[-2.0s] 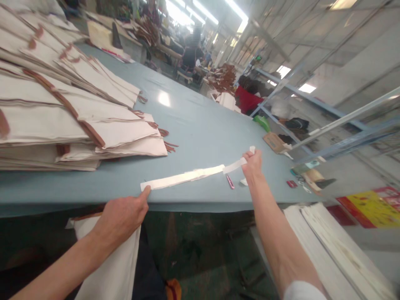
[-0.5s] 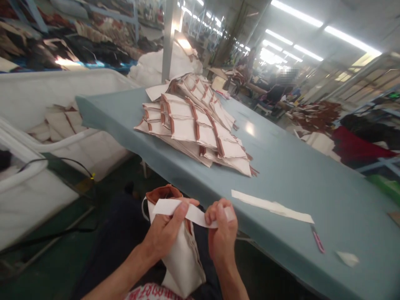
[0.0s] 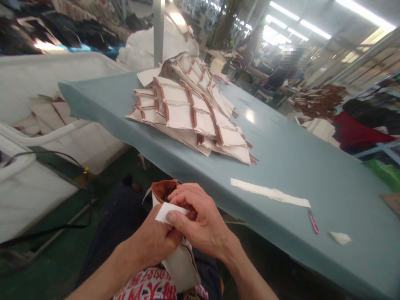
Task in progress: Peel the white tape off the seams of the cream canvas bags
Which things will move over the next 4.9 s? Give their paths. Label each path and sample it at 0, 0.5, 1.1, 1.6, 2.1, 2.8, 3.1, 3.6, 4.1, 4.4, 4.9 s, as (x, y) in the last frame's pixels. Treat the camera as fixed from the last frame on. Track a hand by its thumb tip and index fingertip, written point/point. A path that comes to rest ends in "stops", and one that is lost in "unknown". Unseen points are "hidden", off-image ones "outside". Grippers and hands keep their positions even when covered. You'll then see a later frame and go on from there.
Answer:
cream canvas bag with brown lining: (178, 246) (171, 234) (166, 232) (156, 227) (155, 223) (156, 219) (160, 217) (156, 219) (156, 221) (161, 236) (162, 239)
white tape strip: (170, 213) (201, 197) (193, 233) (181, 229) (179, 224) (179, 222) (171, 228) (165, 234) (163, 240) (165, 259) (161, 261)
left hand: (186, 219)/(195, 227) (174, 218)/(173, 220) (167, 223)/(168, 238) (173, 220)/(170, 238) (171, 215)/(168, 237) (169, 217)/(170, 229) (163, 222)/(168, 236) (161, 224)/(162, 237) (167, 226)/(160, 232) (166, 224)/(157, 225) (164, 224)/(148, 232)
right hand: (164, 212)/(169, 216) (211, 183)/(205, 192) (197, 227)/(195, 240) (177, 224)/(179, 234) (175, 217)/(178, 225) (170, 215)/(175, 223) (163, 221)/(171, 228) (158, 226)/(169, 232) (159, 227)/(168, 230) (169, 214)/(165, 211) (164, 215)/(161, 223)

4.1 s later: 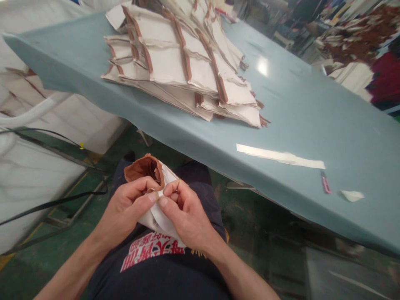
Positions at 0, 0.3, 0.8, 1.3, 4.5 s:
cream canvas bag with brown lining: (156, 192) (161, 206) (161, 208) (167, 209) (159, 207)
white tape strip: (160, 210) (162, 227) (157, 230) (158, 227) (156, 225)
left hand: (163, 196)/(157, 202) (159, 195)/(151, 196) (157, 194)/(142, 204) (162, 192)/(145, 200) unknown
right hand: (152, 198)/(165, 200) (162, 185)/(159, 182) (156, 186)/(155, 194) (164, 184)/(163, 191) (130, 198)/(169, 198)

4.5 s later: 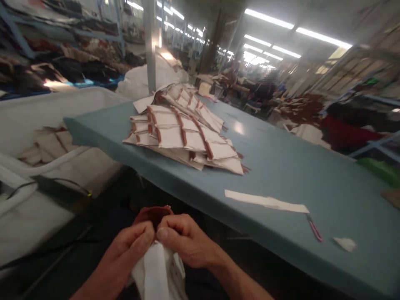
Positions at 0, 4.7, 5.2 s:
cream canvas bag with brown lining: (159, 254) (53, 151) (53, 151)
cream canvas bag with brown lining: (216, 142) (178, 225) (159, 251)
right hand: (143, 243)/(166, 248) (199, 208)/(195, 224) (167, 255)/(172, 239)

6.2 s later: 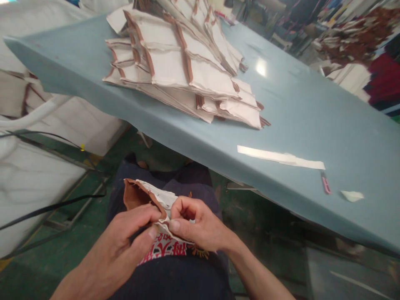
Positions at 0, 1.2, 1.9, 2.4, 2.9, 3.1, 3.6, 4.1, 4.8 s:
cream canvas bag with brown lining: (159, 212) (153, 205) (153, 201) (158, 209) (154, 207) (153, 210) (159, 218) (159, 225) (161, 205)
left hand: (161, 223)/(162, 241) (163, 208)/(173, 217) (154, 203)/(157, 222) (148, 214)/(159, 223) (153, 217)/(170, 215) (152, 219)/(168, 219) (159, 219)/(162, 239) (160, 212)/(155, 239) (156, 195)/(159, 213)
right hand: (156, 238)/(177, 224) (165, 214)/(172, 208) (160, 212)/(164, 207) (154, 211)/(151, 210) (157, 215)/(164, 219) (155, 217)/(160, 217) (162, 205)/(170, 218) (157, 204)/(157, 209) (166, 211)/(169, 216)

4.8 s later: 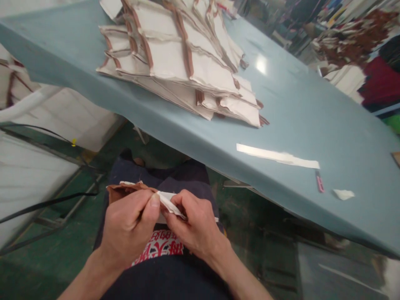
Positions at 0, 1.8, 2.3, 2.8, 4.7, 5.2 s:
cream canvas bag with brown lining: (159, 204) (177, 190) (179, 183) (181, 178) (203, 166) (203, 166)
white tape strip: hidden (284, 150) (284, 150) (283, 148) (269, 138) (286, 153)
right hand: (165, 210)/(167, 215) (196, 192)/(195, 196) (239, 150)/(243, 147) (242, 148)/(239, 152) (267, 138)/(261, 145) (331, 139)/(321, 142)

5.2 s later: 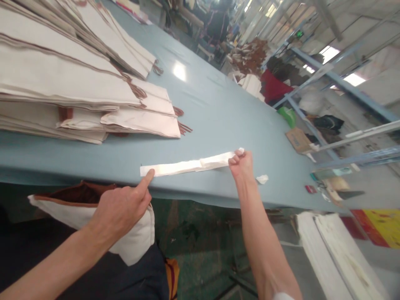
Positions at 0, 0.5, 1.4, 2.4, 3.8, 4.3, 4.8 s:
cream canvas bag with brown lining: (100, 217) (100, 217) hidden outside outside outside outside
white tape strip: (216, 159) (248, 156) hidden hidden outside hidden hidden
right hand: (241, 141)/(236, 145) (268, 132)/(263, 135) unknown

